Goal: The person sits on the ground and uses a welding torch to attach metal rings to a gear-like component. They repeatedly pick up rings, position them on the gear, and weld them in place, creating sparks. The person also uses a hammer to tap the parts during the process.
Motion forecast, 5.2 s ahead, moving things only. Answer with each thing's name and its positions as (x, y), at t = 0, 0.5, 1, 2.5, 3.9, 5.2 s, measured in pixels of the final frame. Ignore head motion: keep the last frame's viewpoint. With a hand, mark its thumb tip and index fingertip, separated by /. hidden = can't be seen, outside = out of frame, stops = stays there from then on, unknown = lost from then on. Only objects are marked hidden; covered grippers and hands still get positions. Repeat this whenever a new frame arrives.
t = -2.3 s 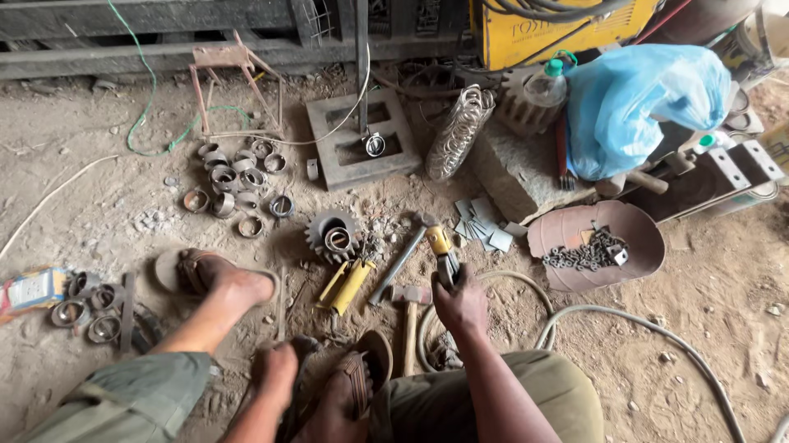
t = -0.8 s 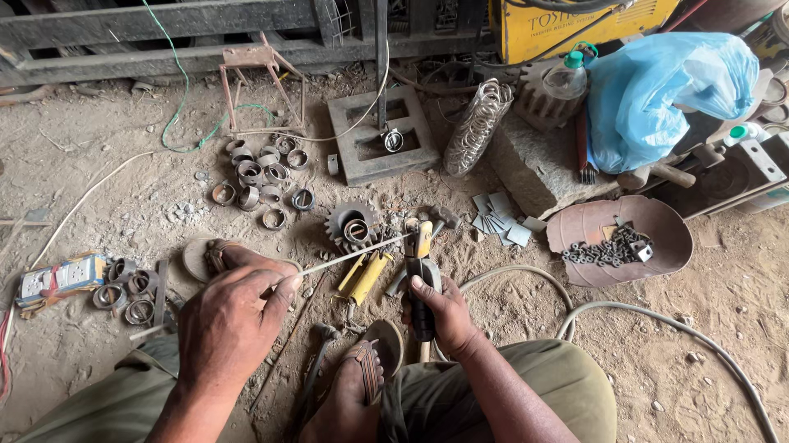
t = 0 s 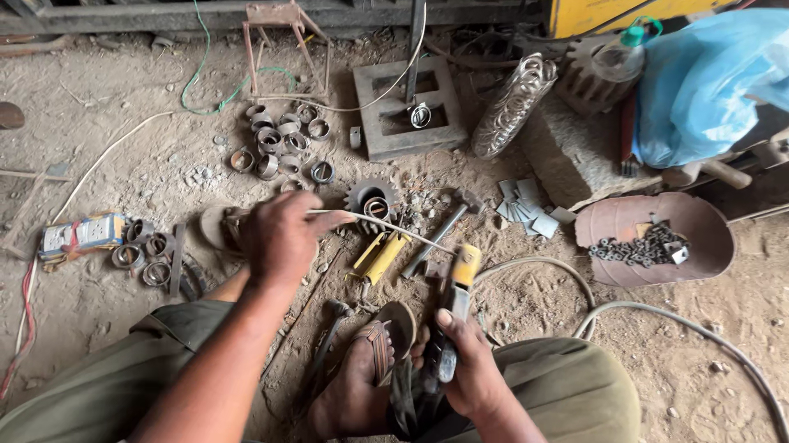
yellow and black electrode holder: (455, 308) (531, 281) (462, 280) (492, 281) (492, 273) (505, 279)
thin welding rod: (388, 226) (508, 209) (426, 216) (434, 217) (438, 213) (467, 221)
left hand: (347, 213)/(320, 215) (340, 206)/(332, 187) (347, 220)/(345, 212) (359, 222)/(350, 214) stops
right hand: (444, 316)/(436, 319) (489, 287)/(512, 273) (427, 301)/(446, 286) (453, 299)/(477, 293) (455, 291)/(477, 286) (481, 286)/(498, 284)

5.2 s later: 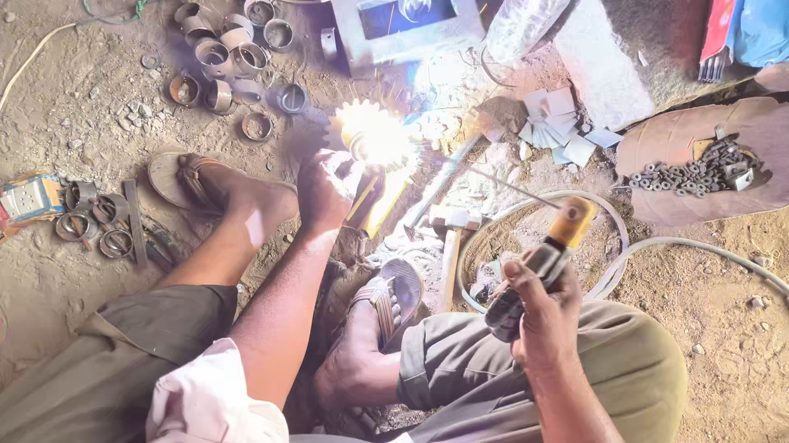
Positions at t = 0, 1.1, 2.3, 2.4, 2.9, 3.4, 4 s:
yellow and black electrode holder: (545, 261) (395, 349) (344, 334) (343, 334) (353, 335) stops
thin welding rod: (499, 182) (352, 242) (314, 241) (315, 241) (324, 249) (325, 246) (321, 239)
left hand: (359, 167)/(347, 158) (282, 140)/(266, 131) (232, 178)/(226, 179) (233, 177)/(225, 178) (246, 174)/(235, 172) (244, 174)/(233, 173) (238, 176)/(230, 179)
right hand: (514, 269)/(534, 265) (406, 360)/(400, 301) (369, 353)/(343, 296) (368, 353)/(343, 296) (382, 353)/(351, 299) (382, 349)/(351, 298) (376, 348)/(350, 292)

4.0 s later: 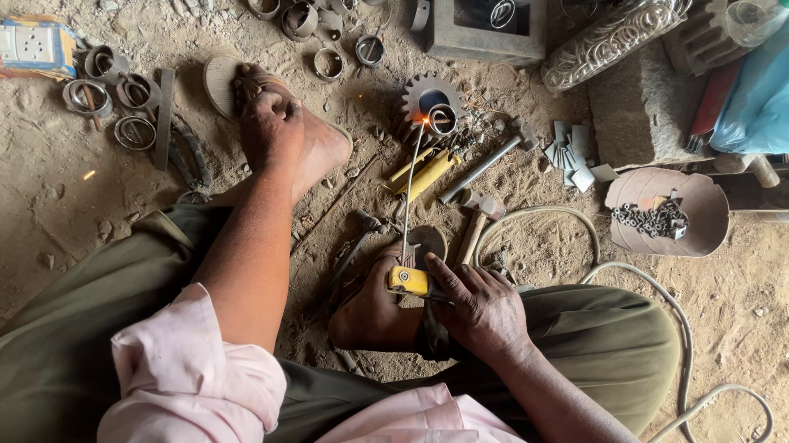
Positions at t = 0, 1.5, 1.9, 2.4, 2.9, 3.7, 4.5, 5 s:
yellow and black electrode holder: (427, 287) (515, 228) stops
thin welding rod: (409, 193) hidden (522, 147) stops
small square metal plate: hidden hidden hidden (568, 129) (457, 105) (449, 103) (446, 105) (455, 111)
left hand: (296, 104)/(281, 103) (431, 169)/(425, 152) (428, 193)/(430, 173) (400, 123)/(396, 109) (410, 138)/(409, 108) (407, 139)/(411, 96) (406, 140)/(411, 97) (379, 167)/(361, 157)
right hand: (436, 310)/(432, 251) (533, 209)/(512, 214) (558, 196)/(570, 205) (543, 142)/(541, 141) (433, 141)/(430, 141) (434, 142)/(433, 145) (431, 144)/(427, 146) (472, 155)/(473, 156)

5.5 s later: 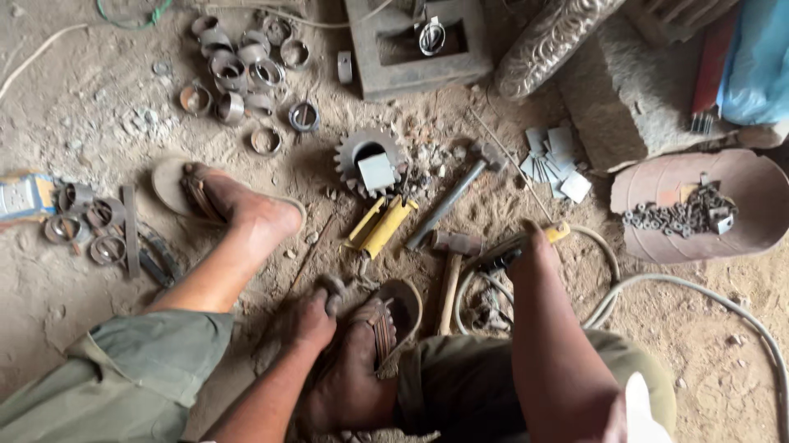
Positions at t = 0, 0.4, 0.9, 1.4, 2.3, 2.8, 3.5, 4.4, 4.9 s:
yellow and black electrode holder: (520, 249) (539, 244) (661, 283) (570, 275) (518, 274) (517, 276) (516, 274) (517, 276) (499, 310)
thin welding rod: (512, 166) (542, 165) (659, 174) (518, 190) (454, 180) (457, 187) (454, 183) (459, 188) (435, 220)
steel shaft with knuckle-joint head: (324, 305) (272, 229) (337, 91) (346, 94) (344, 87) (350, 85) (354, 84) (355, 84) (360, 73)
left hand: (332, 300)/(323, 295) (281, 206)/(272, 196) (360, 101)/(355, 98) (368, 107)/(361, 106) (367, 102)/(354, 92) (373, 104)/(362, 87) (376, 101)/(366, 95) (376, 100)/(362, 77) (382, 86)/(374, 82)
right hand: (529, 217)/(531, 228) (540, 211)/(539, 221) (638, 257)/(638, 266) (523, 292)/(562, 266) (472, 293)/(504, 274) (473, 296)/(503, 272) (472, 296)/(502, 273) (474, 293)/(504, 263) (458, 334)/(492, 299)

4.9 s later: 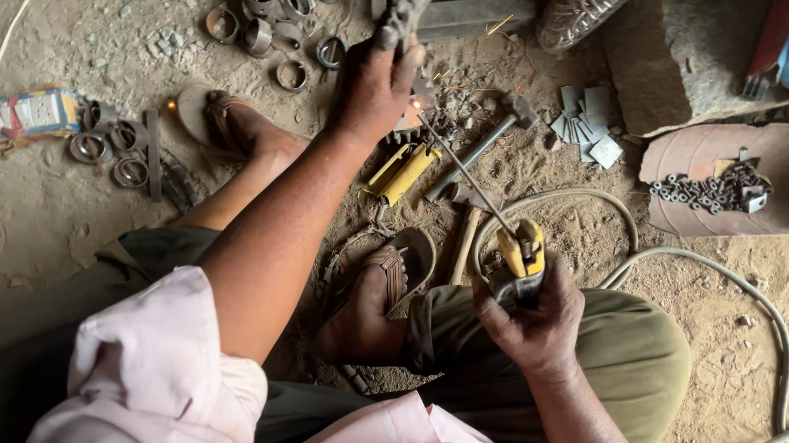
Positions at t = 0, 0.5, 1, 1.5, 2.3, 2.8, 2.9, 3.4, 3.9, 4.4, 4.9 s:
yellow and black electrode holder: (521, 271) (456, 279) (447, 273) (448, 269) (452, 282) (471, 283) (470, 281) (470, 280) (588, 244) (537, 258) (536, 254)
thin welding rod: (466, 175) (407, 190) (403, 185) (404, 184) (403, 194) (426, 188) (425, 189) (425, 188) (531, 160) (470, 169) (470, 167)
left hand: (419, 43)/(411, 40) (420, 39)/(412, 24) (422, 39)/(413, 27) (422, 39)/(414, 27) (422, 40)/(410, 8) (425, 37)/(418, 16) (426, 36)/(418, 19) (426, 37)/(417, 20) (421, 32)/(416, 17) (417, 40)/(407, 27) (420, 40)/(410, 30)
right hand: (479, 290)/(516, 258) (441, 293)/(465, 256) (435, 288)/(458, 249) (433, 285)/(457, 246) (438, 297)/(462, 255) (451, 297)/(479, 259) (450, 295)/(478, 257) (450, 295)/(476, 258) (572, 240)/(573, 231) (489, 279)/(523, 256) (487, 275)/(521, 250)

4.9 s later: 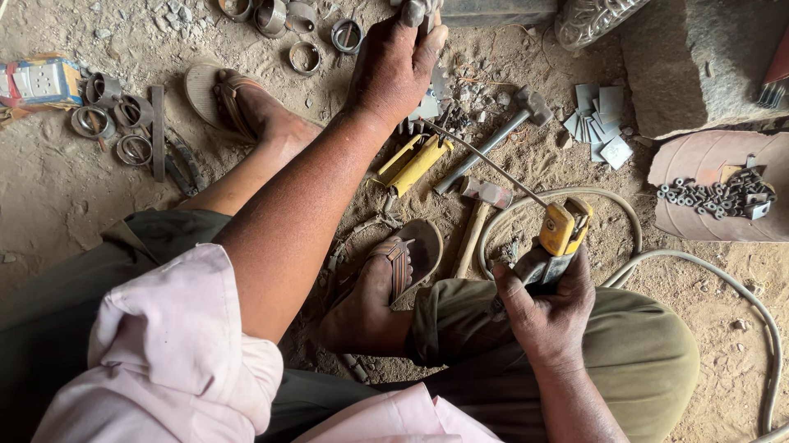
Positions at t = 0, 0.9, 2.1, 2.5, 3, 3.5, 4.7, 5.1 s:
yellow and black electrode holder: (551, 251) (551, 251) (548, 252) (550, 252) (588, 248) (564, 250) (562, 244) (600, 248)
thin welding rod: (488, 160) (488, 158) (484, 158) (487, 157) (538, 160) (500, 158) (500, 155) (529, 145)
left hand: (445, 27)/(435, 16) (445, 25)/(434, 2) (445, 24)/outside (445, 21)/outside (444, 28)/(426, 13) (435, 24)/(425, 8) (441, 21)/(429, 3) (443, 19)/outside
right hand: (500, 270)/(536, 246) (502, 270)/(535, 246) (498, 272)/(534, 246) (497, 272)/(532, 250) (557, 247)/(574, 238) (515, 265)/(547, 243) (512, 259)/(546, 237) (569, 247)/(580, 236)

